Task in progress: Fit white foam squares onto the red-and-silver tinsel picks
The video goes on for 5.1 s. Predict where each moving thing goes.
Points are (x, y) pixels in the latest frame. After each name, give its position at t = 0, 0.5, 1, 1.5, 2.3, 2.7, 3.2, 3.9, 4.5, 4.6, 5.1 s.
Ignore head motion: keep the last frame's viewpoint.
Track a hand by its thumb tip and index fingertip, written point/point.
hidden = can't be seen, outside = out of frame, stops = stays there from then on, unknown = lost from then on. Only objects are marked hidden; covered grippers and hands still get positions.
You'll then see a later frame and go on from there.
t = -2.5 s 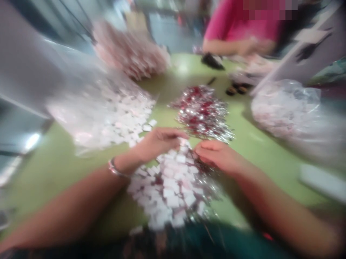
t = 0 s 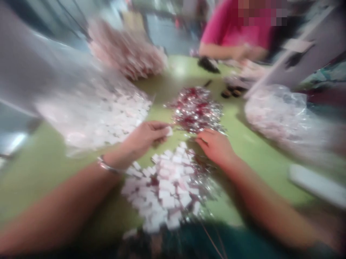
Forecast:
white foam square: (169, 132) (175, 139) (180, 145) hidden hidden hidden hidden hidden hidden hidden hidden
white foam square: hidden hidden hidden hidden (171, 137) (176, 142) (179, 147) (178, 144) (181, 149) (182, 149) hidden
red-and-silver tinsel pick: (197, 137) (193, 145) (188, 147) hidden hidden hidden hidden hidden hidden hidden hidden
red-and-silver tinsel pick: hidden hidden hidden hidden (193, 146) (192, 150) (191, 150) (190, 151) (188, 152) (188, 151) (190, 153)
left hand: (172, 132)/(172, 130) (176, 136)/(175, 139) (182, 147)/(180, 145) (149, 128)/(150, 130) (173, 135)/(172, 134) (175, 141)/(178, 139) (179, 143)/(176, 144) (179, 137)/(177, 143) (183, 148)/(180, 148) (183, 149)/(180, 149) (171, 142)/(173, 137)
right hand: (198, 138)/(198, 142) (194, 147)/(192, 149) (190, 147)/(190, 152) (189, 168)/(191, 175) (194, 148)/(194, 150) (192, 150)/(193, 153) (192, 150)/(193, 157) (192, 152)/(193, 159) (189, 152)/(192, 161) (190, 152)/(192, 161) (188, 158)/(194, 168)

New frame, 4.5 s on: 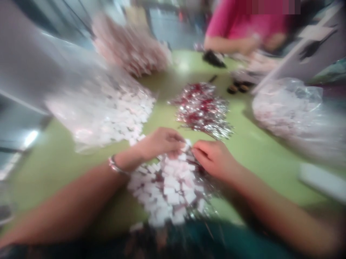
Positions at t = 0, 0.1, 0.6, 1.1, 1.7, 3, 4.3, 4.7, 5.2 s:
white foam square: hidden hidden hidden hidden (163, 129) (186, 147) hidden hidden hidden
white foam square: hidden hidden hidden hidden hidden hidden (174, 130) (180, 135) (174, 132)
red-and-silver tinsel pick: hidden hidden hidden (205, 130) (201, 138) (192, 148) hidden hidden hidden
red-and-silver tinsel pick: hidden hidden hidden hidden hidden hidden (199, 131) (196, 135) (219, 123)
left hand: (187, 145)/(185, 145) (187, 146)/(184, 146) (176, 139)/(177, 134) (160, 140)/(153, 141) (161, 131)/(164, 128) (187, 144)/(187, 145) (175, 134)/(175, 129) (181, 140)/(182, 134) (175, 131)/(174, 129)
right hand: (194, 149)/(197, 158) (194, 150)/(197, 158) (193, 155)/(198, 165) (207, 132)/(206, 133) (202, 138)/(199, 140) (194, 146)/(192, 151) (202, 134)/(202, 137) (199, 139)/(196, 141) (228, 115)/(220, 122)

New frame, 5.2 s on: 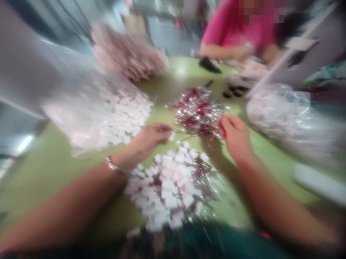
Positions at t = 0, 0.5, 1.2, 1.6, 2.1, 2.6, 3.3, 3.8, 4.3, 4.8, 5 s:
white foam square: (171, 135) (180, 140) (184, 147) hidden hidden hidden hidden hidden hidden hidden hidden
white foam square: hidden hidden hidden hidden (157, 134) (169, 134) (179, 142) (184, 149) hidden hidden hidden
red-and-silver tinsel pick: (215, 126) (189, 148) (190, 154) hidden hidden hidden hidden hidden hidden hidden hidden
red-and-silver tinsel pick: hidden hidden hidden hidden (190, 136) (193, 144) (192, 152) (191, 155) hidden hidden hidden
left hand: (173, 135)/(172, 132) (178, 138)/(180, 136) (186, 147)/(186, 144) unknown
right hand: (223, 119)/(216, 125) (188, 150)/(196, 159) (187, 150)/(196, 161) (202, 150)/(203, 158) (191, 138)/(190, 141) (194, 146)/(192, 149) (191, 151)/(193, 162) (189, 154)/(196, 164) (194, 160)/(196, 169) (208, 139)/(208, 142) (205, 136)/(205, 138)

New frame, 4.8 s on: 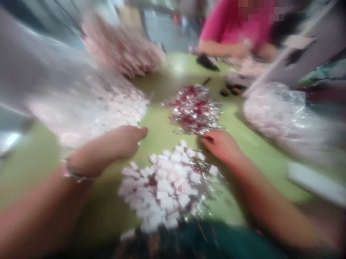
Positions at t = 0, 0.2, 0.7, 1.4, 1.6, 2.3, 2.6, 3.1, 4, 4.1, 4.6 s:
white foam square: hidden (147, 135) (165, 138) (171, 136) (171, 135) (177, 141) (179, 144) hidden hidden hidden hidden
white foam square: hidden hidden hidden (135, 130) (135, 130) (135, 130) (135, 130) (141, 129) (173, 138) (174, 138) (178, 142)
red-and-silver tinsel pick: hidden (199, 134) (196, 134) (192, 139) (190, 141) (185, 145) (186, 144) hidden hidden hidden hidden
left hand: (133, 143)/(142, 142) (144, 137)/(146, 141) (167, 134)/(166, 137) (169, 137)/(171, 134) (170, 138)/(172, 133) (177, 140)/(177, 138) (177, 143)/(181, 143) (140, 132)/(138, 133) (174, 138)/(177, 132) (174, 137)/(177, 133) (180, 146)/(179, 140)
right hand: (204, 138)/(204, 141) (202, 135)/(201, 137) (198, 135)/(197, 138) (193, 138)/(190, 140) (191, 142)/(187, 146) (184, 146)/(184, 152) (186, 144)/(187, 151) (198, 145)/(198, 152) (185, 146)/(185, 152) (185, 146)/(186, 153) (185, 146)/(189, 155)

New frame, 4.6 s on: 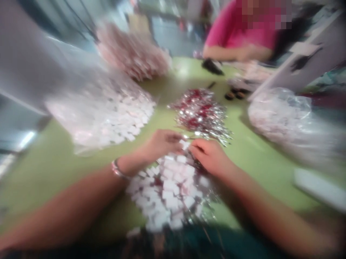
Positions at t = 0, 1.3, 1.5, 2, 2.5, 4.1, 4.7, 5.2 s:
white foam square: hidden hidden (147, 131) (174, 135) (178, 140) (183, 146) hidden hidden
red-and-silver tinsel pick: hidden hidden (190, 138) (194, 140) (192, 142) (190, 149) hidden hidden
left hand: (186, 148)/(185, 142) (139, 132)/(138, 134) (143, 133)/(145, 134) (176, 140)/(176, 135) (181, 146)/(180, 138) (186, 150)/(186, 147) (147, 124)/(149, 123) (167, 128)/(168, 128)
right hand: (191, 148)/(194, 156) (207, 136)/(204, 139) (193, 139)/(191, 139) (196, 141)/(192, 142) (196, 142)/(192, 144) (192, 149)/(192, 155) (204, 139)/(202, 142) (198, 134)/(196, 136)

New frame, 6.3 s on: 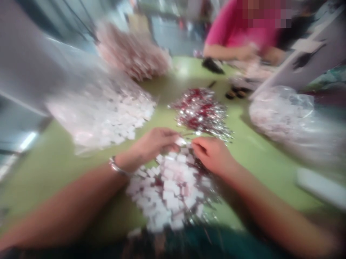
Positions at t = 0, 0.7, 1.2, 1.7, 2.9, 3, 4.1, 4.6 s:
white foam square: (181, 142) (185, 149) hidden hidden hidden hidden hidden hidden
red-and-silver tinsel pick: (192, 144) (194, 151) hidden hidden hidden hidden hidden hidden
red-and-silver tinsel pick: hidden hidden hidden hidden (197, 134) (196, 136) (195, 146) (195, 148)
right hand: (195, 145)/(193, 150) (193, 154)/(197, 163) (216, 135)/(215, 139) (206, 136)/(204, 138) (201, 137)/(200, 139) (199, 139)/(199, 141) (195, 148)/(194, 154) (196, 148)/(194, 154)

